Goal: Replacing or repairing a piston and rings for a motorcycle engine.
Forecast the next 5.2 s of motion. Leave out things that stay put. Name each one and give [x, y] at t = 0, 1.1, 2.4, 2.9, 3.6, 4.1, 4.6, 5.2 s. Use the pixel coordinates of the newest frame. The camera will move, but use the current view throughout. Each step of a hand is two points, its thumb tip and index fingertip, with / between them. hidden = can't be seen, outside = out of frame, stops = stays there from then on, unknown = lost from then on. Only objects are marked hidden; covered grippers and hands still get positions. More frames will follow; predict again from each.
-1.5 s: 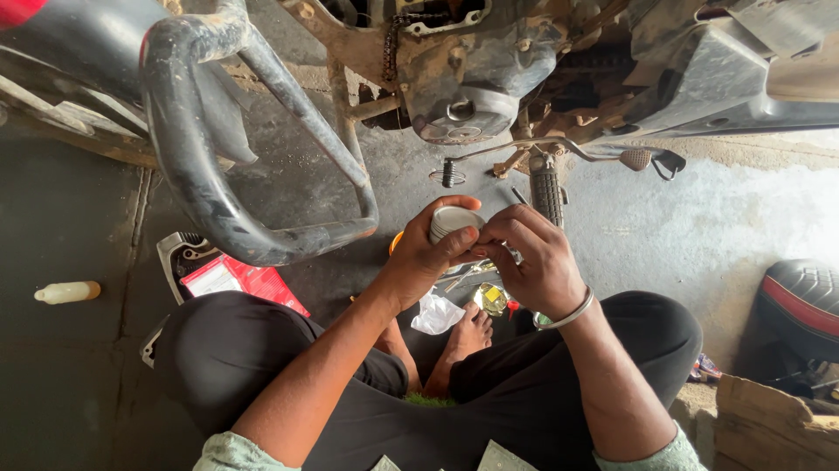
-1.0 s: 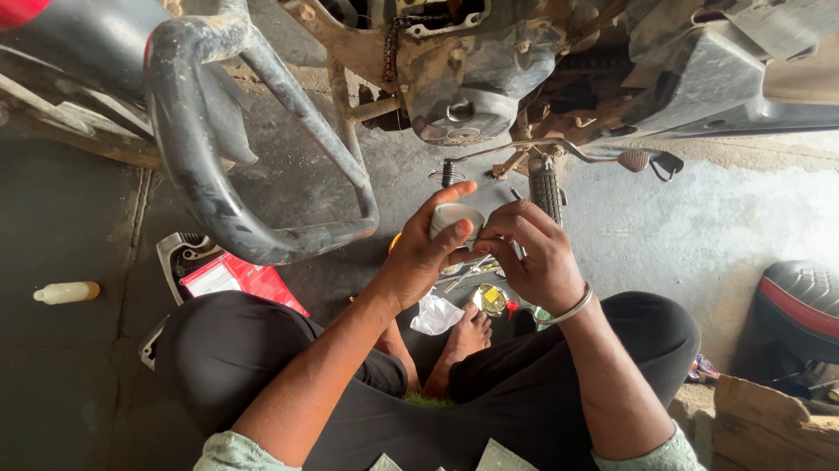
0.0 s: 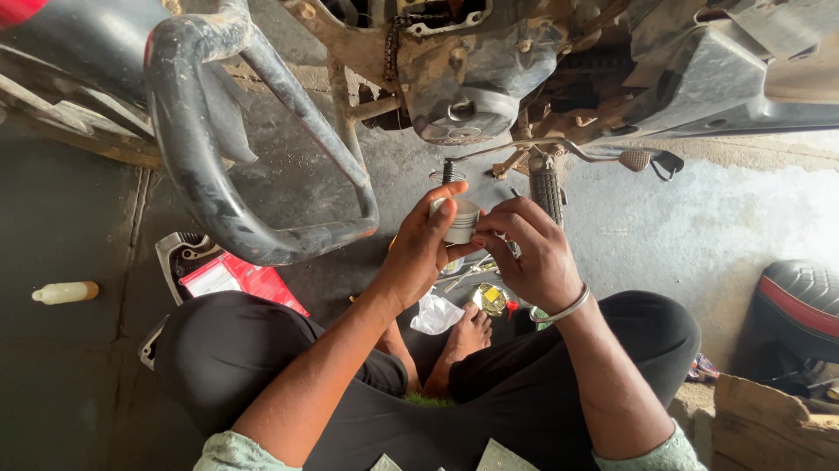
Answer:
grey metal piston: [458, 221] [449, 225] [425, 187] [426, 192] [407, 180] [412, 185] [430, 218] [430, 227]
left hand: [446, 206]/[463, 185] [408, 191]/[471, 189] [455, 210]/[425, 163] [455, 216]/[431, 173] [442, 201]/[411, 163] [443, 204]/[414, 166] [417, 183]/[422, 204] [441, 193]/[447, 194]
right hand: [479, 237]/[482, 226] [460, 271]/[481, 219] [462, 286]/[460, 274] [436, 268]/[446, 257] [449, 230]/[454, 230] [475, 183]/[476, 175] [457, 196]/[460, 167] [459, 196]/[462, 188]

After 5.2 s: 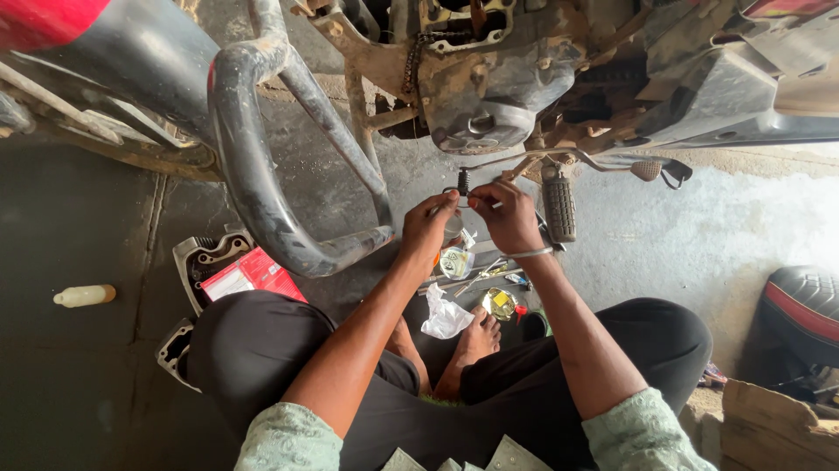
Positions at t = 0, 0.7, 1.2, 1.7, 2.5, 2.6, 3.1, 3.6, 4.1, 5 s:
grey metal piston: [445, 230] [443, 239] [441, 238] [443, 236] [440, 232] [441, 232] [435, 218] [443, 218] [437, 213] hidden
thin dark piston ring: [463, 200] [464, 212] [466, 210] [468, 205] [469, 202] [470, 201] [488, 191] [478, 192] [474, 196] [472, 207]
left hand: [455, 197]/[460, 199] [451, 221]/[456, 222] [457, 218]/[452, 217] [458, 215]/[458, 210] [455, 211]/[452, 208] [455, 211]/[453, 207] [443, 192]/[442, 190] [455, 196]/[452, 192] [457, 197]/[451, 192] [463, 205]/[460, 201]
right hand: [472, 201]/[475, 193] [480, 211]/[481, 199] [477, 208]/[478, 201] [478, 202]/[482, 189] [485, 196]/[483, 185] [488, 198]/[485, 183] [509, 189]/[507, 175] [495, 189]/[495, 178] [491, 189]/[487, 183] [481, 198]/[485, 190]

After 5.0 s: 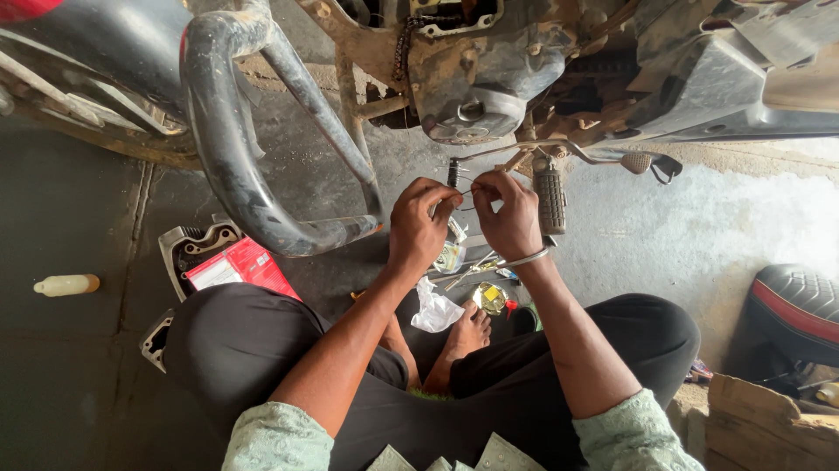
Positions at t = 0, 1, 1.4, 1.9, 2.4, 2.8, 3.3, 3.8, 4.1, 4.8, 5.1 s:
grey metal piston: hidden hidden hidden [447, 214] [452, 235] [444, 216] [441, 205] [440, 206] [440, 205] [440, 214] [441, 213]
thin dark piston ring: [467, 200] [508, 176] [508, 173] [477, 190] [486, 212] [492, 207] [501, 205] [500, 205] [500, 205] [477, 203] [480, 196]
left hand: [458, 198]/[455, 194] [445, 185]/[447, 179] [439, 174]/[436, 165] [463, 189]/[463, 192] [468, 198]/[476, 220] [492, 229]/[482, 188] [492, 222]/[489, 200] [491, 223]/[490, 201] [491, 222]/[488, 200] [461, 190]/[461, 186] [465, 194]/[466, 187]
right hand: [477, 191]/[480, 183] [512, 172]/[512, 154] [510, 176]/[507, 162] [502, 189]/[498, 171] [505, 211]/[510, 202] [508, 205]/[519, 192] [510, 210]/[519, 196] [507, 212]/[518, 199] [507, 212]/[516, 200] [481, 210]/[495, 197] [487, 201]/[498, 194]

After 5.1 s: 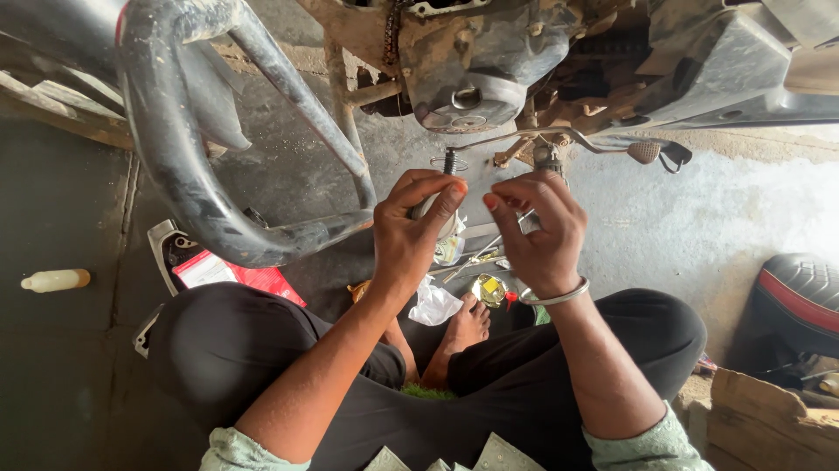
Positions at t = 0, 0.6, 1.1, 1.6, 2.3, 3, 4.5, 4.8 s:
grey metal piston: [435, 212] [439, 213] [473, 206] [491, 215] [494, 222] [494, 223] [502, 239] [485, 210]
thin dark piston ring: [477, 194] [493, 189] [534, 181] [517, 205] [526, 223] [526, 223] [518, 241] hidden
left hand: [461, 192]/[462, 183] [473, 204]/[473, 192] [481, 228]/[478, 166] [496, 263]/[489, 173] [499, 289]/[491, 213] [502, 287]/[493, 214] [510, 299]/[522, 240] [502, 272]/[500, 211]
right hand: [485, 199]/[496, 192] [510, 197]/[518, 185] [542, 195]/[556, 196] [519, 227]/[538, 224] [536, 238]/[562, 234] [531, 239]/[560, 236] [523, 233]/[523, 215] [537, 210]/[539, 196]

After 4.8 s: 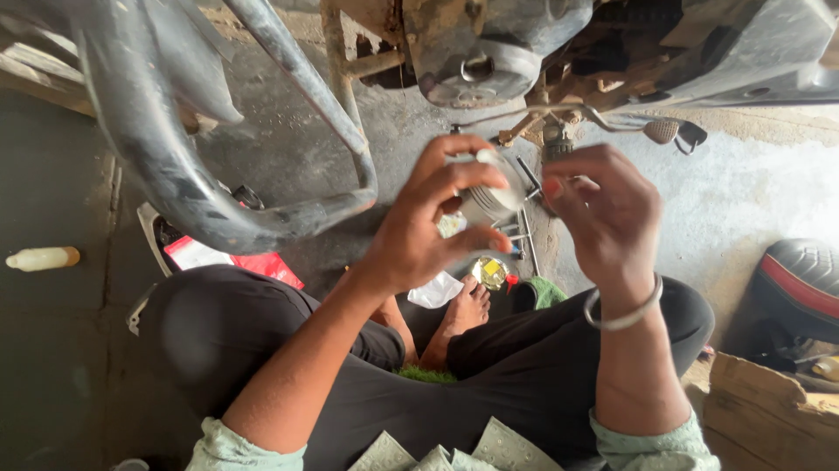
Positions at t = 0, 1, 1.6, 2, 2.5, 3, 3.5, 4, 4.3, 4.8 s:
grey metal piston: [490, 188] [436, 137] [438, 135] [436, 139] [427, 158] [441, 207] [439, 211] [438, 208] [455, 209] [460, 213]
thin dark piston ring: hidden hidden hidden hidden hidden [494, 185] [499, 195] [517, 210] [526, 189] [528, 206]
left hand: [508, 254]/[506, 189] [457, 197]/[435, 133] [459, 193]/[434, 124] [450, 194]/[430, 118] [436, 186]/[426, 124] [472, 194]/[476, 167] [471, 203]/[480, 186] [488, 228]/[497, 208] [474, 206]/[477, 162] [448, 183]/[478, 170]
right hand: [546, 189]/[548, 173] [418, 193]/[416, 191] [415, 188]/[413, 192] [435, 211]/[433, 218] [502, 199]/[499, 186] [526, 188]/[520, 175] [531, 206]/[527, 192] [544, 210]/[563, 211] [547, 196]/[564, 206] [549, 196]/[559, 189]

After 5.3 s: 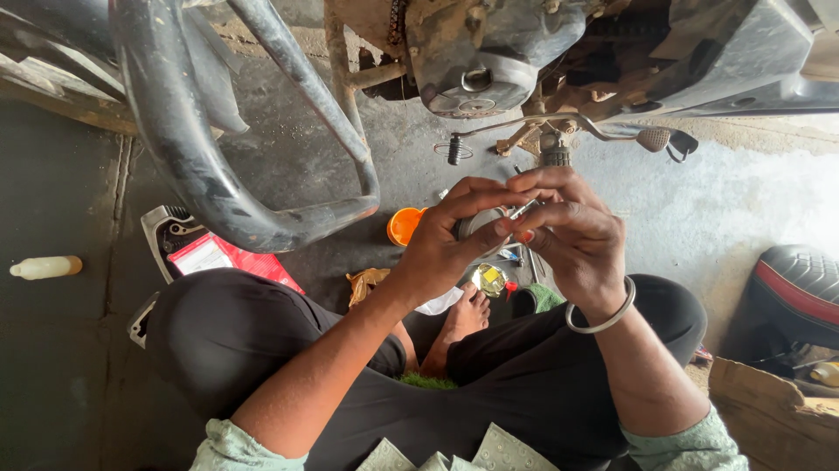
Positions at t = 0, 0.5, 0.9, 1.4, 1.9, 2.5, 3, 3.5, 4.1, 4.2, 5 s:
grey metal piston: [481, 229] [479, 228] [452, 208] [451, 208] [452, 208] [485, 206] [498, 194] [502, 199] [500, 197] [501, 196] [493, 190]
thin dark piston ring: [516, 213] [513, 217] [513, 213] [514, 209] [515, 209] [507, 190] [505, 188] [510, 191] [507, 187] [507, 185] [502, 182]
left hand: [510, 231]/[523, 202] [511, 237]/[514, 220] [488, 204]/[490, 191] [488, 203]/[490, 190] [489, 203]/[490, 190] [488, 237]/[484, 171] [507, 233]/[491, 151] [498, 228]/[497, 172] [498, 227]/[495, 162] [495, 225]/[482, 147] [494, 220]/[482, 159]
right hand: [511, 231]/[516, 227] [510, 241]/[511, 234] [514, 231]/[537, 199] [520, 222]/[544, 208] [518, 222]/[540, 208] [526, 196]/[534, 192] [536, 203]/[532, 199] [536, 203]/[537, 203] [540, 208]/[531, 204] [540, 207]/[530, 205] [531, 211]/[516, 212]

